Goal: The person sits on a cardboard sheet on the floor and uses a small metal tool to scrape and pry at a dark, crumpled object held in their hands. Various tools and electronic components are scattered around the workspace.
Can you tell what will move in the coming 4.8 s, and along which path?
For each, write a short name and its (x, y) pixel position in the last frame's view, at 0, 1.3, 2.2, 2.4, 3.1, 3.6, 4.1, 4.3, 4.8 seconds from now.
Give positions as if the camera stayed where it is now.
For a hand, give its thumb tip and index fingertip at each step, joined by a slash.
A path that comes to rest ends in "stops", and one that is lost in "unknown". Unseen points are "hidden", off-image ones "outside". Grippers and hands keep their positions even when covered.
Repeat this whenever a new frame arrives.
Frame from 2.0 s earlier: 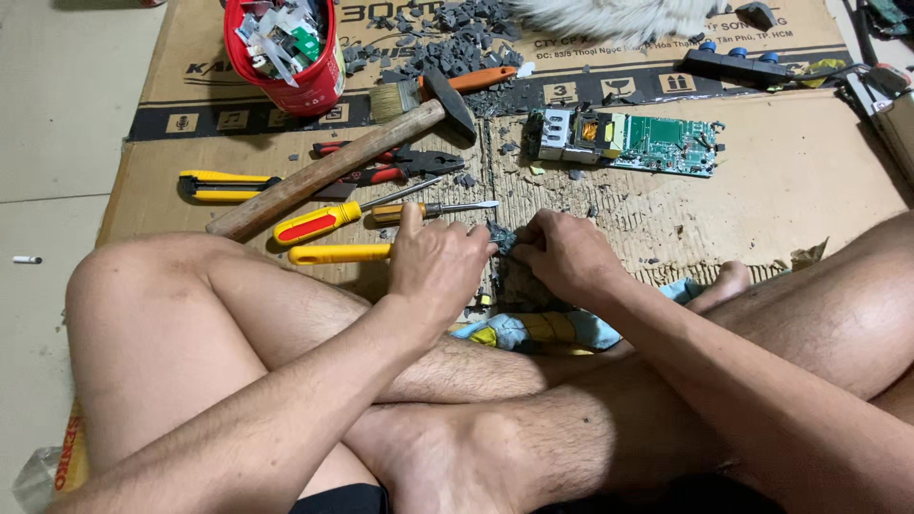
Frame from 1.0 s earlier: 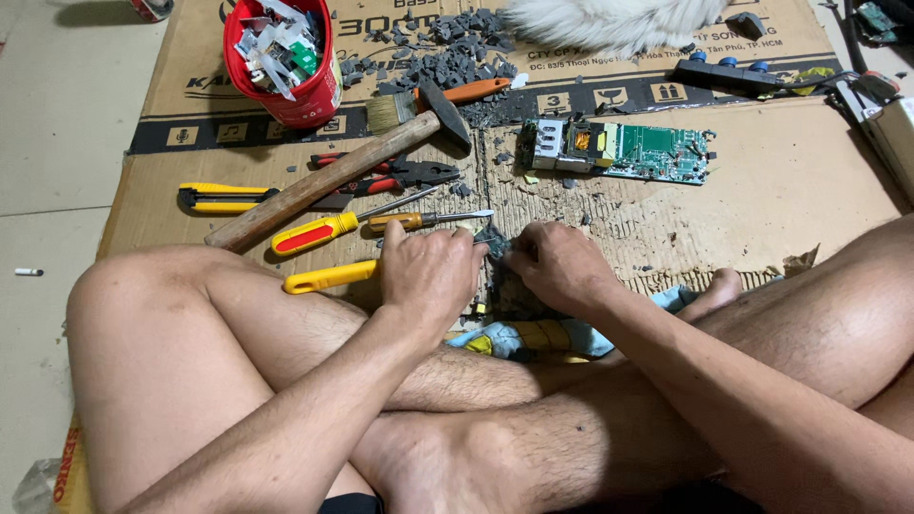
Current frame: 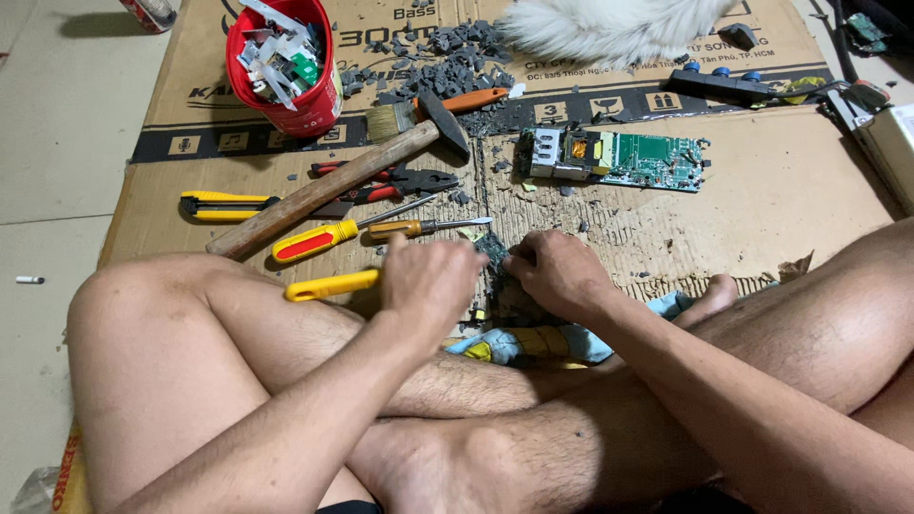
yellow-handled metal scraper: (358, 281) (357, 283) (352, 284) (354, 283) (356, 283) (353, 276) (353, 265) (354, 261) (364, 239)
small dark circuit board piece: (494, 251) (494, 251) (493, 250) (494, 248) (494, 251) (507, 249) (504, 265) stops
right hand: (507, 264)/(516, 264) (507, 265)/(518, 267) (505, 267)/(517, 268) (506, 266)/(517, 267) (509, 260)/(520, 261) (532, 253)/(526, 220) (514, 278)/(516, 250) stops

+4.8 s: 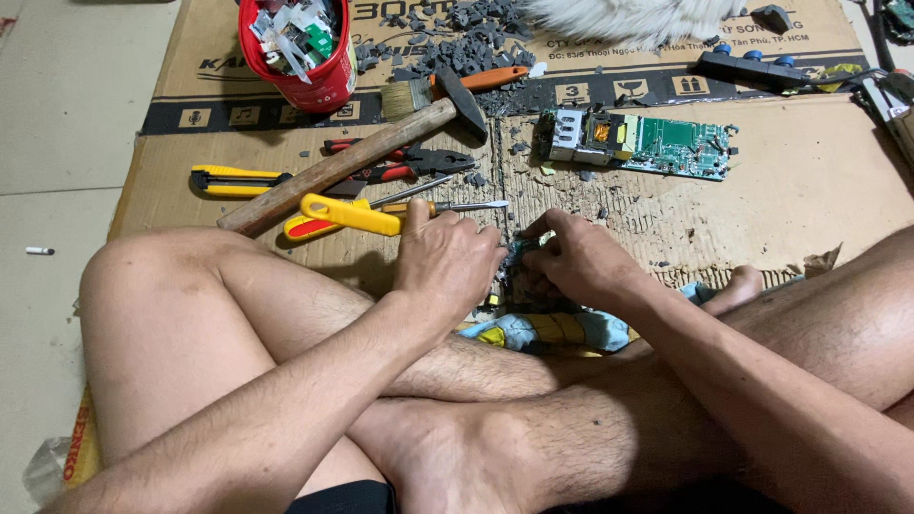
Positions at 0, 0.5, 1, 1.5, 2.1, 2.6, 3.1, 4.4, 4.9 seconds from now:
yellow-handled metal scraper: (377, 221) (374, 260) (390, 263) (377, 250) (377, 237) (386, 225) (385, 236) (363, 259) (365, 257)
left hand: (500, 245)/(481, 250) (504, 259)/(484, 267) (518, 275)/(496, 275) (505, 244)/(487, 248) (502, 252)/(484, 254) (505, 255)/(489, 252) (494, 256)/(487, 254) (490, 245)/(474, 255) (491, 243)/(473, 252)

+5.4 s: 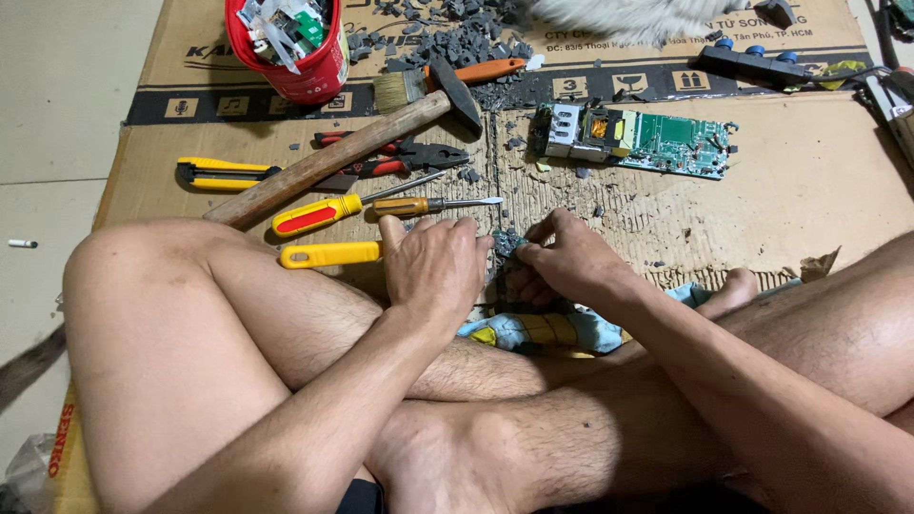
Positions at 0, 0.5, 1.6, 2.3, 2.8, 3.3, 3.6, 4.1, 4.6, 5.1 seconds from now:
yellow-handled metal scraper: (357, 253) (358, 254) (388, 212) (356, 270) (358, 272) (356, 268) (356, 275) (361, 249) (352, 242) (362, 226)
left hand: (493, 239)/(470, 248) (488, 242)/(469, 254) (480, 242)/(475, 251) (462, 252)/(463, 257) (461, 259)/(466, 262) (458, 249)/(461, 249) (456, 254)/(461, 252) (466, 246)/(470, 247) (470, 251)/(463, 259) (476, 241)/(475, 248)

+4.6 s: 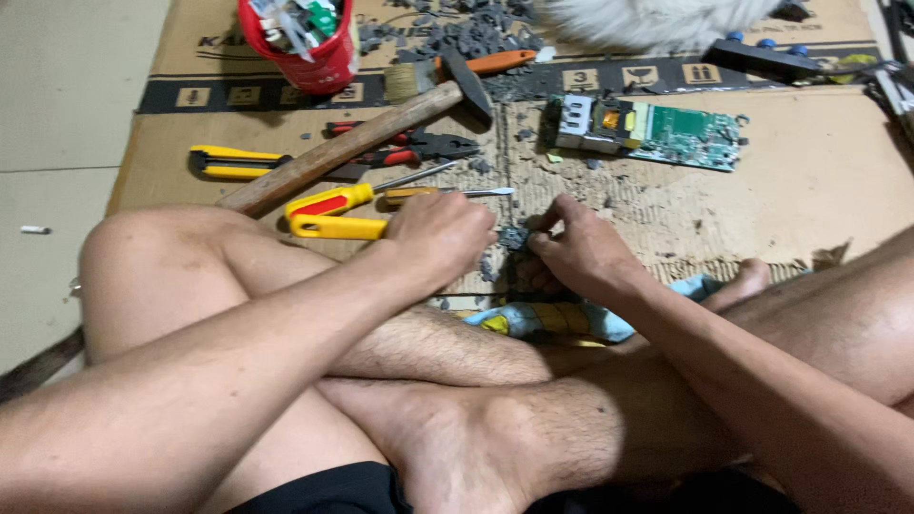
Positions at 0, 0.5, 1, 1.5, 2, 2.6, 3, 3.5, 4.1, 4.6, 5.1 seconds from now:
yellow-handled metal scraper: (364, 228) (373, 213) (367, 236) (364, 241) (356, 232) (365, 227) (369, 207) (370, 216) (366, 233) (365, 234) (375, 254)
left hand: (481, 240)/(473, 248) (486, 230)/(485, 237) (486, 237)/(487, 238) (479, 235)/(489, 223) (464, 223)/(474, 222) (488, 224)/(479, 234) (491, 230)/(481, 231) (495, 232)/(479, 238) (486, 242)/(482, 243) (489, 235)/(480, 236) (490, 248)/(480, 251)

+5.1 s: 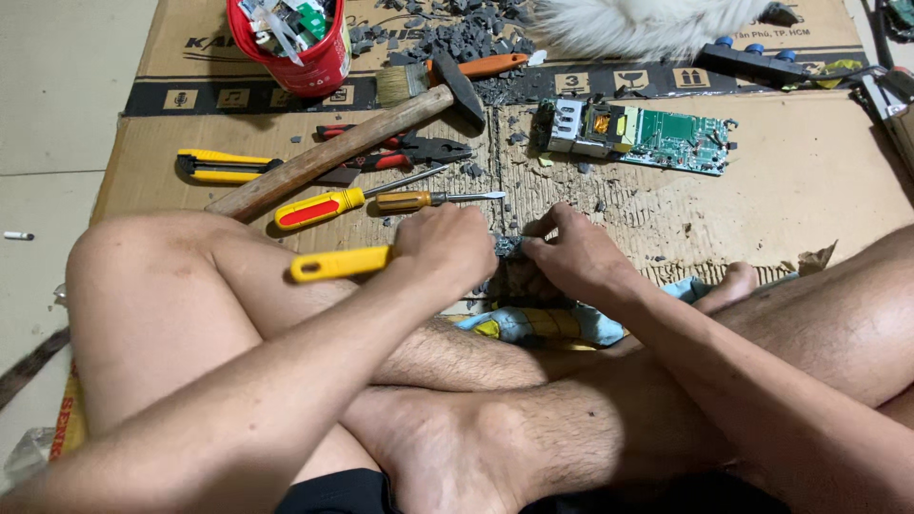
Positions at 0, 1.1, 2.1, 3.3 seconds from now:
yellow-handled metal scraper: (367, 260) (383, 292) (383, 290) (352, 321)
small dark circuit board piece: (508, 247) (513, 249) (516, 251) (533, 212)
left hand: (482, 253)/(473, 256) (496, 246)/(485, 262) (499, 272)/(489, 276) (511, 251)/(526, 259)
right hand: (523, 246)/(531, 238) (524, 247)/(530, 240) (520, 249)/(528, 243) (558, 211)/(534, 239)

